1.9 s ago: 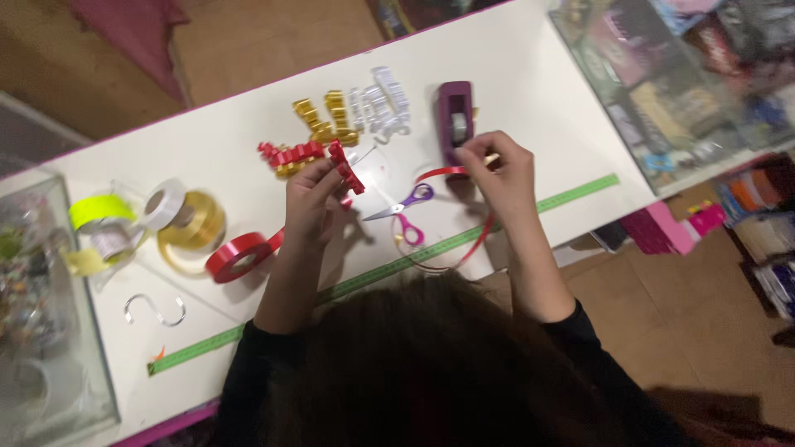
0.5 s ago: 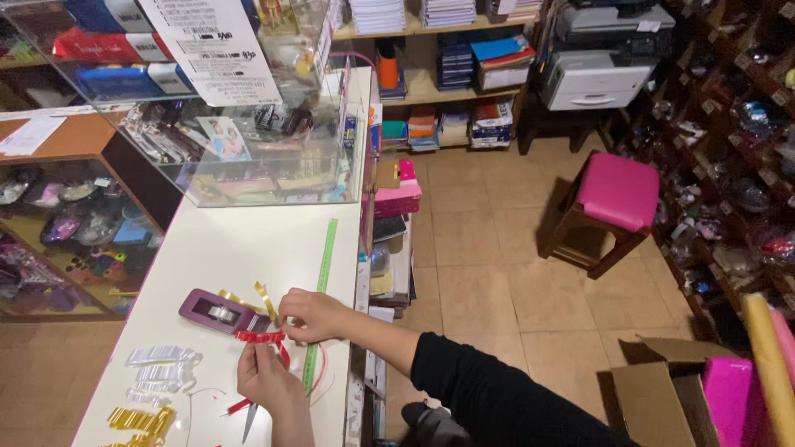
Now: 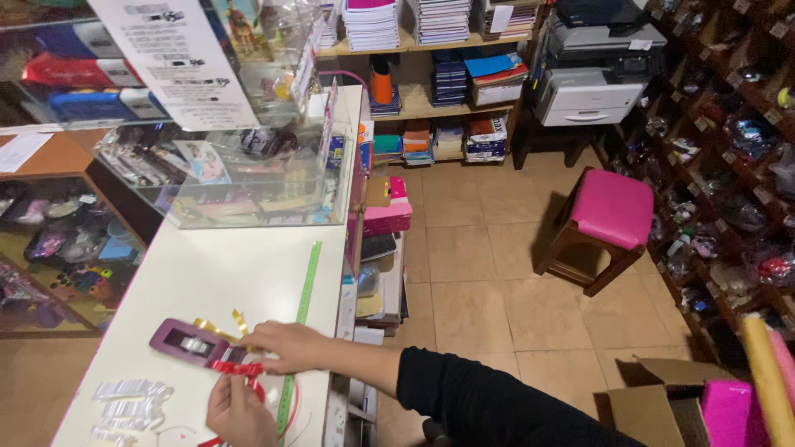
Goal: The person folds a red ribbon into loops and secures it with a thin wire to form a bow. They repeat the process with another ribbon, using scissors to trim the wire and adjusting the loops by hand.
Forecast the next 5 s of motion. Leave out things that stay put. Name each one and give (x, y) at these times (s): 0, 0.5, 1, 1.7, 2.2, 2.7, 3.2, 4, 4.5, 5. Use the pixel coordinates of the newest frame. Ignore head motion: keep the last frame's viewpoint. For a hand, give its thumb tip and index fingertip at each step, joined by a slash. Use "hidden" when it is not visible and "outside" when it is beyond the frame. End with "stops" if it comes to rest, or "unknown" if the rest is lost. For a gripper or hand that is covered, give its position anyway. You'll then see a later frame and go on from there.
red looped ribbon bow: (237, 369) (240, 374) (241, 372) (245, 365) (225, 371) (218, 370) (181, 380) (200, 376) (204, 374) (207, 371)
left hand: (239, 375)/(240, 370) (239, 376)/(246, 382) (239, 375)/(239, 372) (244, 367)/(241, 365) (227, 374)/(226, 370) (220, 371)/(215, 372) (184, 381)/(179, 380) (193, 377)/(195, 374) (198, 376)/(198, 375) (202, 374)/(201, 373)
right hand: (257, 365)/(235, 345) (257, 373)/(235, 344) (256, 374)/(240, 347) (264, 376)/(240, 348) (234, 341)/(228, 341) (213, 358)/(220, 358) (213, 361)/(218, 359) (231, 351)/(236, 350) (244, 359)/(250, 362) (247, 363)/(255, 363)

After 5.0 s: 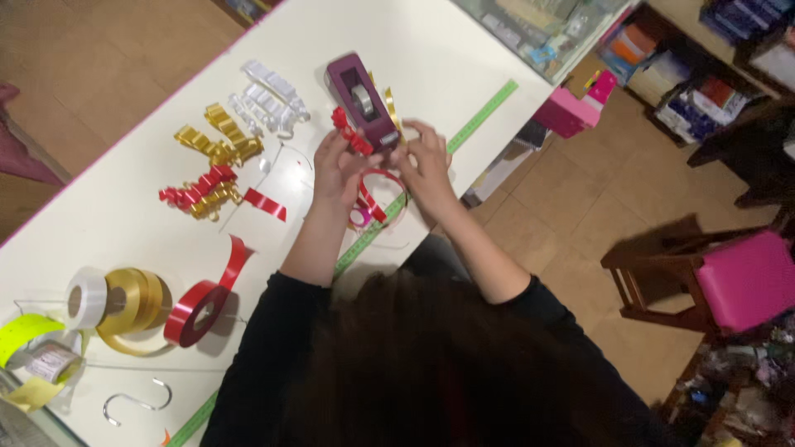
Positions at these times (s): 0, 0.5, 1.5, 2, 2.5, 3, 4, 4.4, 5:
red looped ribbon bow: (352, 133) (359, 155) (378, 157) (393, 164) (394, 166) (397, 165) stops
left hand: (347, 131)/(346, 130) (359, 156)/(354, 153) (378, 156)/(372, 157) (396, 165)/(391, 164) (393, 168)/(392, 165) (397, 167)/(395, 168) (399, 162)/(400, 162) (393, 160)/(394, 156) (394, 159)/(396, 155)
right hand: (392, 156)/(395, 161) (396, 162)/(404, 164) (425, 158)/(447, 132) (403, 169)/(428, 133) (399, 170)/(428, 130) (400, 166)/(433, 129) (400, 164)/(435, 130) (407, 158)/(439, 128) (407, 155)/(445, 128)

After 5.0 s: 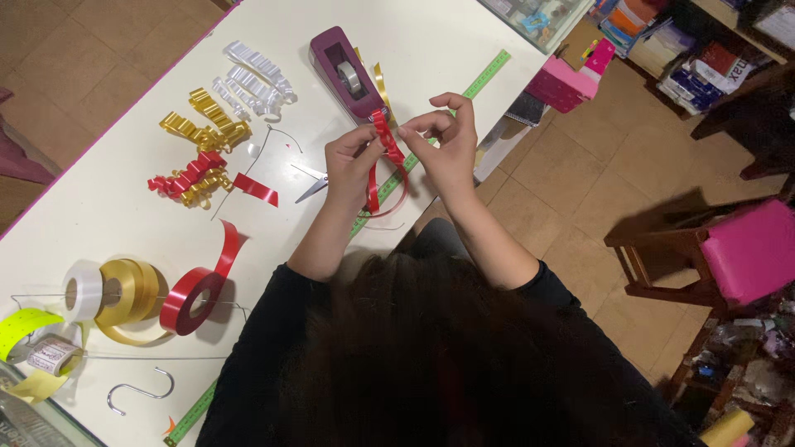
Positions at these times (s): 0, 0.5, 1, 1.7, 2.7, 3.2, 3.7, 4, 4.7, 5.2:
red looped ribbon bow: (386, 138) (387, 137) (385, 134) (398, 136) (401, 138) (396, 139) (393, 136) (362, 146) (317, 171) (307, 166)
left hand: (384, 137)/(386, 133) (385, 138)/(387, 132) (383, 139)/(382, 128) (393, 141)/(391, 128) (397, 139)/(397, 134) (393, 140)/(393, 134) (390, 151)/(389, 129) (364, 163)/(358, 143) (332, 196)/(320, 171) (313, 184)/(304, 173)
right hand: (397, 132)/(434, 102) (395, 132)/(426, 101) (394, 135)/(418, 119) (406, 141)/(431, 125) (410, 143)/(438, 126) (401, 144)/(432, 133) (397, 138)/(425, 127) (364, 149)/(399, 134) (316, 166)/(318, 125) (309, 173)/(317, 130)

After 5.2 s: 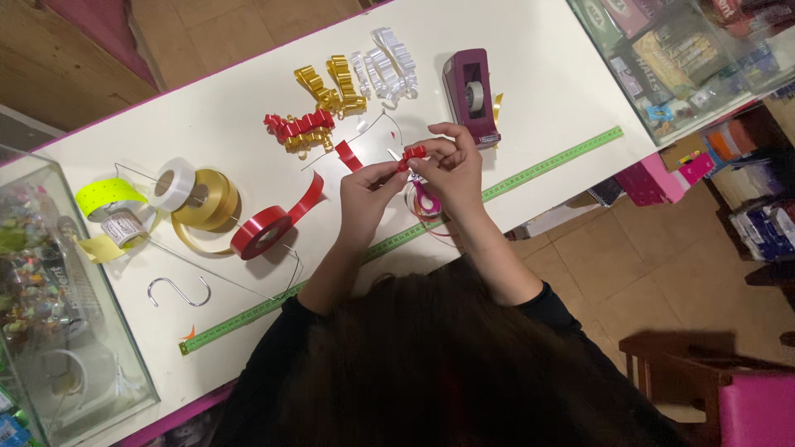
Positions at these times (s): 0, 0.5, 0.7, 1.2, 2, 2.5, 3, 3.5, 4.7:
red looped ribbon bow: (410, 156) (421, 160) (423, 163) (419, 167) (393, 155) (387, 170) (393, 176) stops
left hand: (409, 174)/(403, 162) (416, 177)/(413, 168) (416, 179)/(414, 170) (406, 181)/(399, 163) (392, 174)/(379, 143) (387, 173)/(389, 166) (393, 178)/(392, 170) (394, 179)/(394, 169) (398, 182)/(397, 172)
right hand: (409, 163)/(432, 129) (417, 168)/(451, 130) (420, 172)/(456, 133) (421, 175)/(456, 132) (408, 177)/(426, 147) (406, 179)/(413, 161) (398, 199)/(407, 164) (400, 197)/(407, 166) (410, 186)/(407, 174)

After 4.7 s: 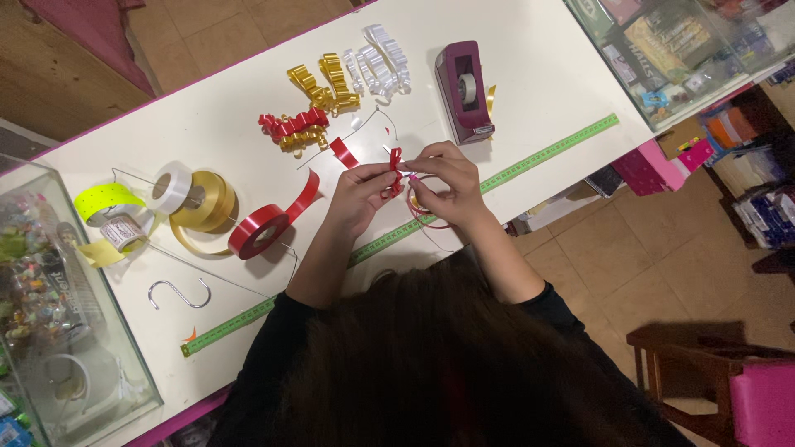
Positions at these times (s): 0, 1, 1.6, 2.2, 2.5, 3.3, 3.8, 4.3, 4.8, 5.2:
left hand: (396, 176)/(396, 166) (397, 177)/(396, 165) (401, 181)/(402, 168) (402, 181)/(402, 168) (402, 181)/(403, 167) (402, 182)/(402, 169) (401, 179)/(402, 167) (389, 172)/(391, 154) (388, 170)/(378, 149) (396, 172)/(397, 172)
right hand: (408, 177)/(405, 165) (413, 175)/(410, 165) (414, 174)/(411, 163) (414, 176)/(409, 166) (413, 175)/(409, 166) (413, 175)/(411, 158) (416, 168)/(422, 152) (424, 164)/(422, 156) (399, 184)/(405, 160) (416, 167)/(415, 171)

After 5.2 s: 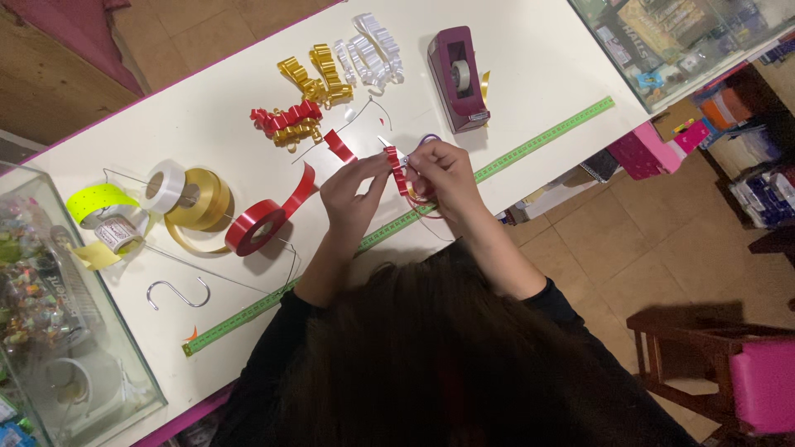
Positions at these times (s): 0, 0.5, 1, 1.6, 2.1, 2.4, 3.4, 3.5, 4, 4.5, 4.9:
red looped ribbon bow: (397, 170) (408, 172) (413, 168) (409, 166) (403, 165) (390, 160) (394, 161) (395, 163) (392, 162) (404, 170) (399, 164)
left hand: (391, 164)/(392, 164) (393, 167)/(404, 162) (398, 173)/(403, 160) (407, 175)/(402, 163) (400, 172)/(401, 161) (387, 169)/(388, 162) (387, 169)/(389, 167) (388, 169)/(390, 167) stops
right hand: (411, 158)/(410, 162) (409, 168)/(409, 156) (419, 168)/(430, 153) (415, 165)/(443, 156) (410, 163)/(440, 161) (413, 174)/(416, 192) (417, 173)/(421, 194) (417, 171)/(419, 191) (411, 175)/(414, 193) (421, 171)/(421, 187) (416, 174)/(411, 184)

